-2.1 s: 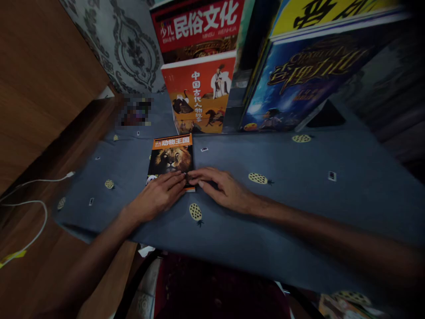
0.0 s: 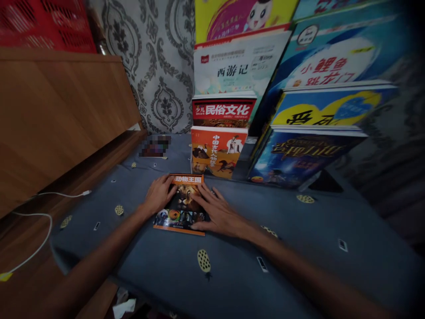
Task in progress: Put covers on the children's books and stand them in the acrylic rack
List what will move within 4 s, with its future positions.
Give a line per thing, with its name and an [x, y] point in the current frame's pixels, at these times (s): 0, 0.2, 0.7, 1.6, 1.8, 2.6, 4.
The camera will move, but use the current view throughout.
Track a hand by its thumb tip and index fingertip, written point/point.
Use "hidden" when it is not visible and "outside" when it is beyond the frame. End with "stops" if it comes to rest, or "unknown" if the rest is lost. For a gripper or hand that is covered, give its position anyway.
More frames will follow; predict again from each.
orange and black book with lion cover: [182, 202] [181, 204] [181, 203] [199, 187] [210, 158] [219, 146] [215, 157]
left hand: [175, 187]/[175, 179] [172, 185]/[174, 179] [170, 186]/[171, 183] [175, 173]/[185, 159] [183, 148]/[195, 131] [196, 140]/[205, 126] [194, 148]/[193, 146]
right hand: [189, 230]/[188, 196] [190, 232]/[189, 197] [193, 230]/[191, 193] [222, 191]/[213, 184] [235, 170]/[227, 164] [244, 153]/[237, 150] [238, 162]/[228, 158]

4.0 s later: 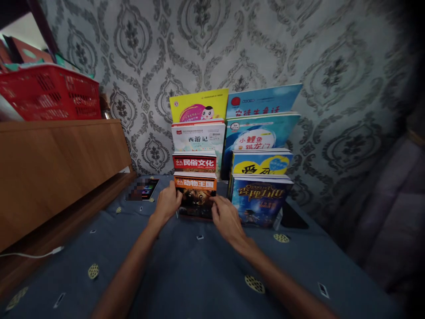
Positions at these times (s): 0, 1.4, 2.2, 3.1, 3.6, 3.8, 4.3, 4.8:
red and black book with Great Wall cover: [143, 189] [143, 189] [143, 189] [140, 191] [142, 188] [143, 188] [134, 211] [135, 216]
left hand: [177, 191]/[177, 189] [174, 192]/[177, 193] [174, 193]/[176, 194] [149, 201]/[146, 198] [152, 202]/[152, 197] [154, 202]/[154, 197] [142, 204]/[141, 205] [139, 209]/[139, 202]
right hand: [214, 204]/[206, 200] [212, 209]/[207, 204] [212, 210]/[207, 207] [212, 250]/[204, 244] [212, 252]/[202, 246] stops

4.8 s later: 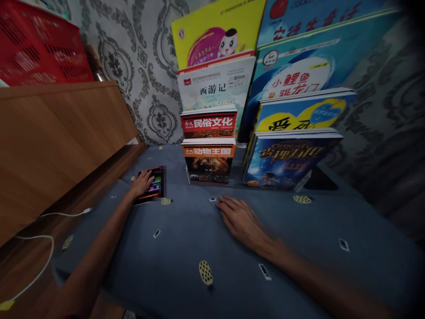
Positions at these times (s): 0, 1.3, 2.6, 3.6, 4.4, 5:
red and black book with Great Wall cover: [149, 184] [185, 235] [189, 235] [189, 232] [187, 222] [189, 227]
left hand: [152, 178]/[151, 172] [173, 212]/[177, 199] [185, 211]/[195, 202] [204, 289]/[220, 269] [219, 247]/[221, 230] [204, 229]/[210, 222]
right hand: [224, 212]/[214, 206] [181, 220]/[173, 213] [218, 209]/[206, 197] [217, 211]/[205, 199] [213, 217]/[199, 209] [223, 241]/[209, 231]

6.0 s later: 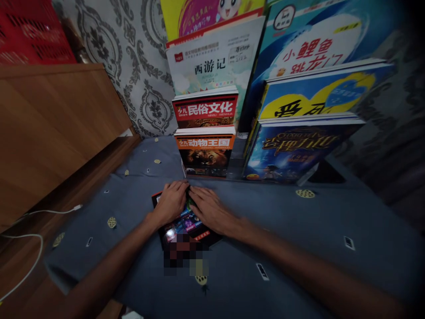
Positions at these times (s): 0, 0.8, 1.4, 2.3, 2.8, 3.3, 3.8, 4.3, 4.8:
red and black book with Great Wall cover: [186, 220] [183, 220] [184, 219] [184, 221] [176, 216] [168, 212] [168, 212] [164, 218] [164, 218]
left hand: [183, 192]/[191, 186] [189, 196]/[196, 190] [192, 209]/[202, 202] [195, 218]/[207, 211] [193, 215]/[199, 207] [192, 210]/[200, 201] [191, 214]/[200, 204] [193, 212]/[198, 200] [190, 211]/[197, 200]
right hand: [190, 204]/[185, 194] [200, 216]/[192, 203] [207, 221]/[194, 213] [213, 235]/[199, 221] [210, 224]/[198, 216] [205, 213]/[195, 206] [206, 221]/[196, 212] [205, 216]/[194, 206] [202, 255]/[186, 244]

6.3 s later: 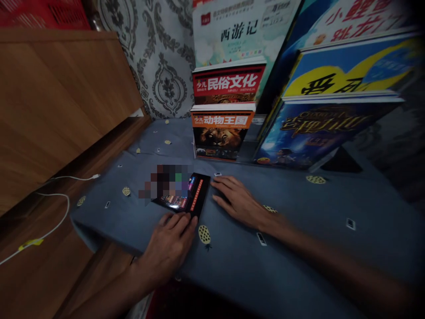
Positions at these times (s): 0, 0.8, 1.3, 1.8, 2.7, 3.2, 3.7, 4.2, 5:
red and black book with Great Wall cover: [182, 192] [185, 203] [185, 199] [186, 197] [186, 200] [181, 192] [198, 200] [199, 204] [199, 204]
left hand: [190, 233]/[199, 219] [165, 219]/[170, 216] [160, 223]/[168, 216] [164, 220]/[169, 213] [181, 184]/[171, 185] [191, 174]/[180, 173] [173, 195]/[184, 193] [177, 209]/[184, 200] [179, 207]/[184, 199]
right hand: [212, 196]/[206, 185] [204, 262]/[196, 242] [153, 219]/[153, 205] [176, 180]/[170, 173] [202, 181]/[198, 171] [208, 176]/[206, 162] [222, 233]/[211, 230] [180, 195]/[172, 188] [210, 180]/[202, 170]

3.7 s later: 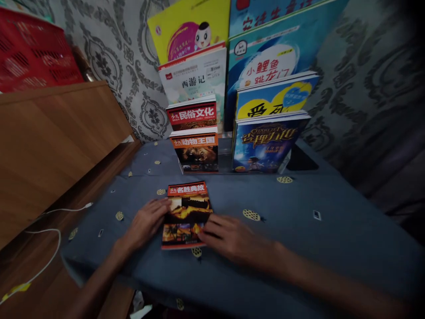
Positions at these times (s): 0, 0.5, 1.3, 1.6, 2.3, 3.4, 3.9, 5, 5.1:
left hand: [162, 212]/[173, 209] [169, 226]/[175, 216] [170, 224]/[174, 215] [179, 205]/[182, 195] [198, 203]/[211, 199] [210, 267]/[217, 248] [206, 265]/[214, 259] [161, 276]/[171, 260] [159, 276]/[169, 258]
right hand: [206, 241]/[197, 241] [169, 212]/[162, 206] [197, 193]/[190, 185] [209, 189]/[199, 184] [210, 191]/[199, 185] [215, 235]/[199, 224] [219, 259]/[204, 255] [222, 277]/[205, 272] [222, 274]/[205, 271]

